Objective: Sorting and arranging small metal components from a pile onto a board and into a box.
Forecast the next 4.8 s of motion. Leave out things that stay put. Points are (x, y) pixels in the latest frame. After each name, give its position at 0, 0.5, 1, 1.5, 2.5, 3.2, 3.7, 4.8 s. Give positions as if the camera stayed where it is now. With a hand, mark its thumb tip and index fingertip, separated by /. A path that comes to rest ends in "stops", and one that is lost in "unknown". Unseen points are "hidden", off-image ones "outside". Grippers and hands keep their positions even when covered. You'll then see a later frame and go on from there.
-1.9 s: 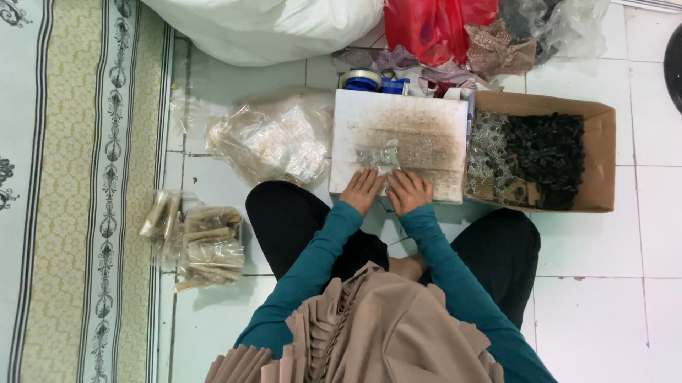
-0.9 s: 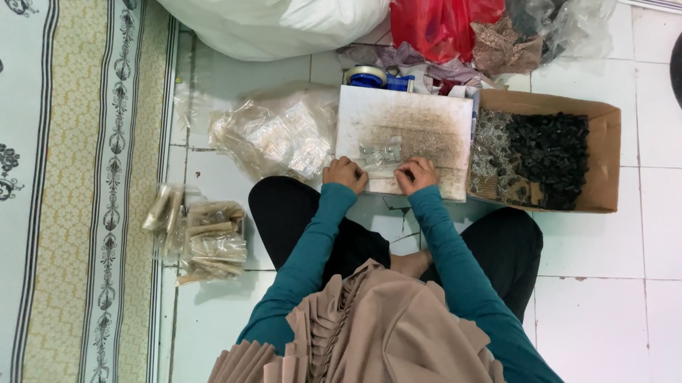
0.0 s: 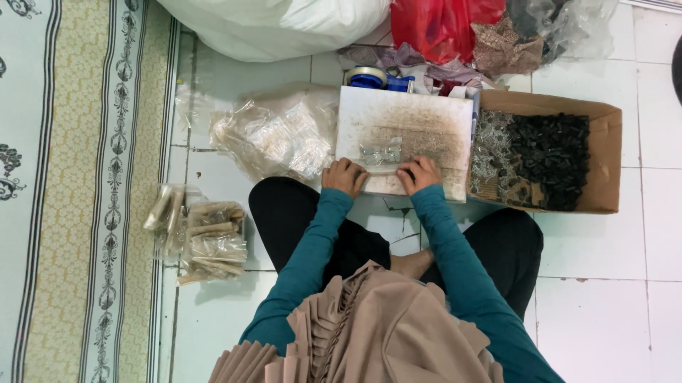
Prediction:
left hand: (366, 173)/(360, 172) (364, 168)/(358, 163) (367, 171)/(363, 165) (367, 162)/(355, 167) (390, 165)/(395, 144) (391, 161)/(394, 141) stops
right hand: (399, 171)/(401, 169) (397, 166)/(398, 163) (394, 169)/(395, 162) (391, 160)/(396, 162) (393, 164)/(401, 163) (403, 92)/(401, 84) (405, 97)/(407, 92) (421, 90)/(430, 96)

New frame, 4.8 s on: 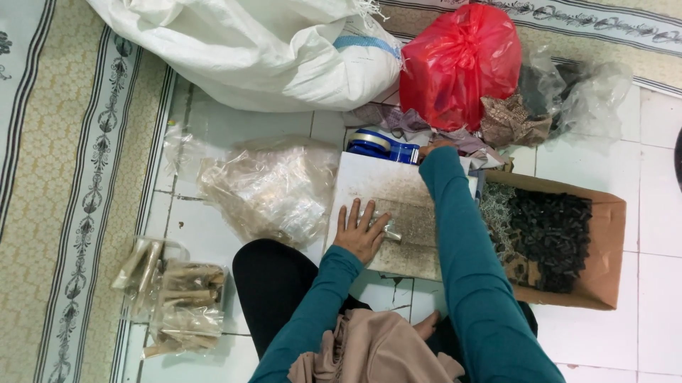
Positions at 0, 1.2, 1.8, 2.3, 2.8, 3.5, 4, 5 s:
right hand: (424, 146)/(432, 150) (400, 238)/(397, 230) (393, 236)/(395, 223) (404, 241)/(401, 227) (395, 238)/(400, 234) (387, 222)/(391, 219) (387, 224)/(393, 211) (390, 222)/(390, 219)

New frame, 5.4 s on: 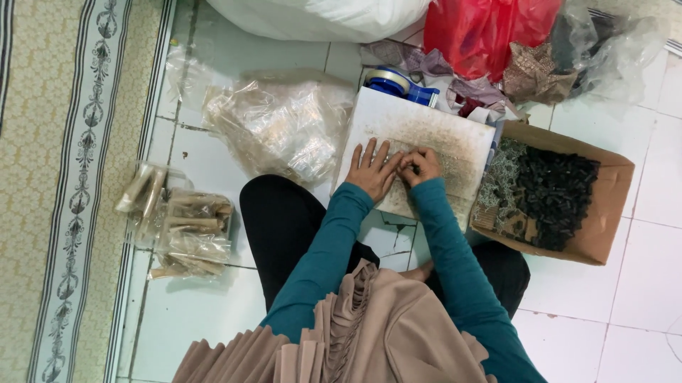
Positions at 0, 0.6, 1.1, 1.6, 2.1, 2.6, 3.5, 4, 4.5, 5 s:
small clear plastic packet of metal parts: (396, 166) (400, 166) (401, 164) (399, 165) (398, 165) (399, 164) (387, 184) (361, 217) (312, 229) (245, 221)
left hand: (397, 169)/(404, 151) (397, 170)/(400, 148) (397, 170)/(398, 146) (397, 170)/(398, 147) (397, 170)/(399, 146) (396, 169)/(398, 147) (391, 198)/(389, 172) (375, 238)/(360, 201) (334, 245)/(313, 207) (243, 228)/(239, 209)
right hand: (401, 165)/(402, 166) (398, 164)/(402, 158) (414, 158)/(416, 149) (404, 175)/(402, 162) (403, 182)/(401, 182) (412, 183)/(407, 163) (396, 186)/(402, 172) (379, 205)/(382, 179) (317, 221)/(315, 191) (254, 213)/(248, 199)

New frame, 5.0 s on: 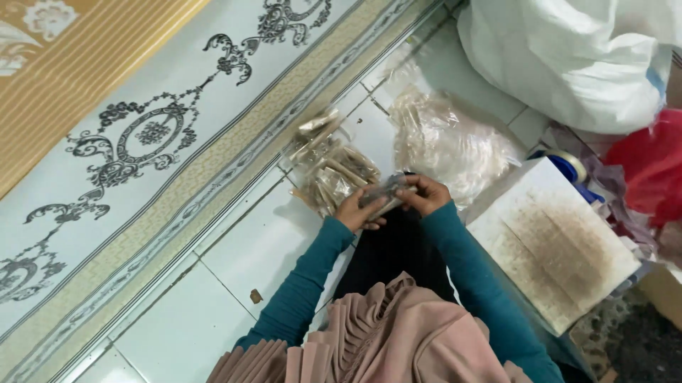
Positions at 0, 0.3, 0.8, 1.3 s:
small clear plastic packet of metal parts: (384, 197) (340, 173) (317, 141) (323, 143)
left hand: (385, 200)/(377, 186) (318, 164)/(326, 159) (313, 148)/(308, 136) (320, 150)/(316, 138)
right hand: (399, 195)/(401, 183) (361, 173)/(355, 167) (340, 144)/(336, 134) (369, 150)/(360, 140)

